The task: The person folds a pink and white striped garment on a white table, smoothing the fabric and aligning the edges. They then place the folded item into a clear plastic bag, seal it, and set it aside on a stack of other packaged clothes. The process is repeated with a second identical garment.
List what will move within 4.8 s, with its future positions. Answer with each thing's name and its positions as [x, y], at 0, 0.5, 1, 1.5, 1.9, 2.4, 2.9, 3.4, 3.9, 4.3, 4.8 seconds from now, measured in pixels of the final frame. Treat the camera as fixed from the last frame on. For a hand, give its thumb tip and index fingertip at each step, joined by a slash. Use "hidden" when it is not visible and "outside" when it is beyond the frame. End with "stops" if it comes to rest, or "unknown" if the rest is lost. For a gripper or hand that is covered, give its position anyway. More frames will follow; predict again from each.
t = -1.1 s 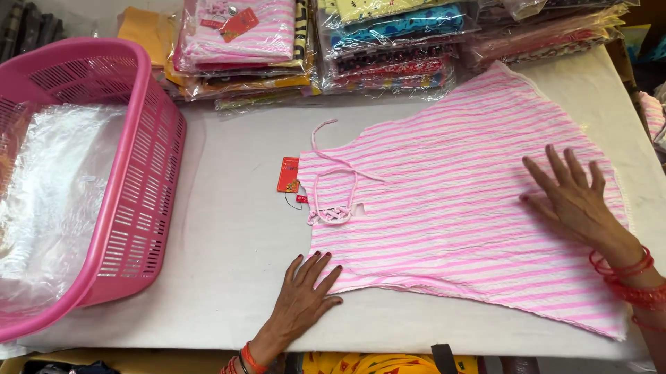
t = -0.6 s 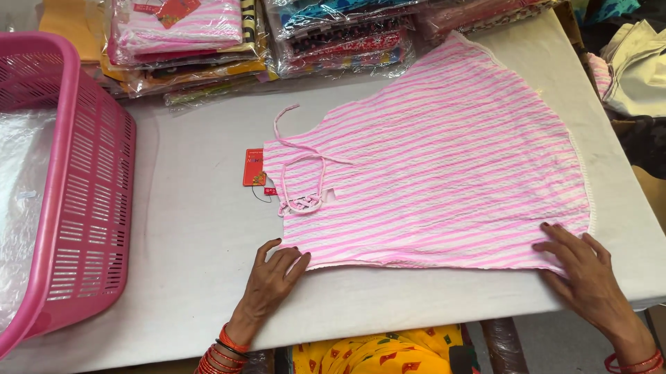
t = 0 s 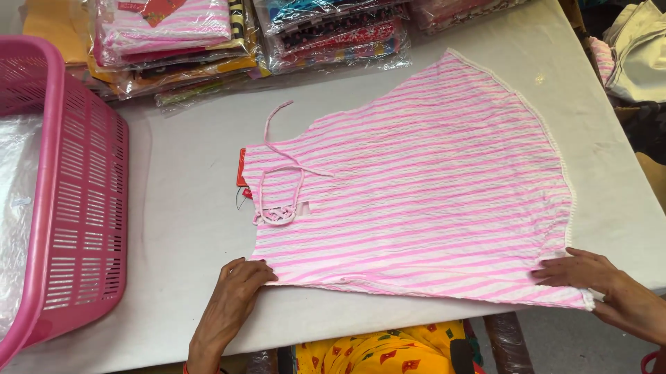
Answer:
pink and white striped dress: [416, 197] [409, 170] [406, 170] [409, 170] [407, 163] [397, 168] [401, 173] [395, 178] [400, 185] [403, 183] [407, 192]
left hand: [257, 285]/[269, 273] [263, 223]/[260, 207] [268, 231]/[260, 211] [321, 283]/[305, 238] [265, 171]/[258, 153] [267, 154]/[269, 139] [256, 149]/[262, 143] [247, 177]/[251, 177] [259, 177]/[266, 170] [360, 180]/[360, 147] [456, 116]/[473, 90]
right hand: [582, 295]/[537, 278] [523, 181]/[530, 182] [512, 180]/[523, 150] [487, 219]/[488, 177] [483, 118]/[476, 98] [435, 78]/[424, 56] [467, 95]/[473, 84] [487, 129]/[482, 114] [501, 149]/[475, 139] [435, 149]/[437, 111] [540, 194]/[586, 160]

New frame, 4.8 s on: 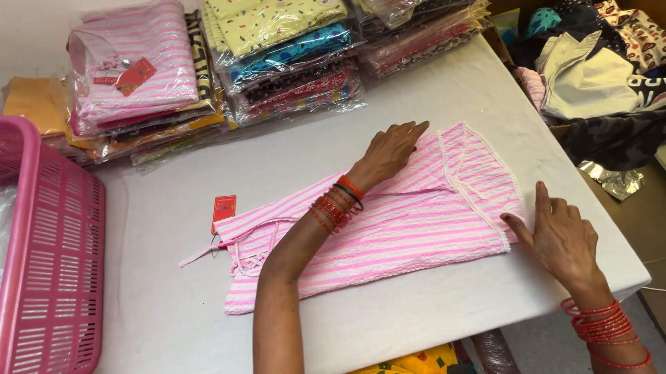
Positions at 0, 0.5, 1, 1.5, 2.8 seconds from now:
pink and white striped dress: [380, 223] [385, 226] [367, 235] [349, 226] [370, 211]
left hand: [414, 148]/[426, 124] [467, 129]/[469, 131] [426, 135]/[427, 138] [459, 157]/[461, 132] [339, 178]/[331, 162]
right hand: [501, 217]/[537, 181] [502, 226]/[521, 209] [479, 251]/[486, 213] [454, 236]/[450, 195] [439, 166]/[441, 158]

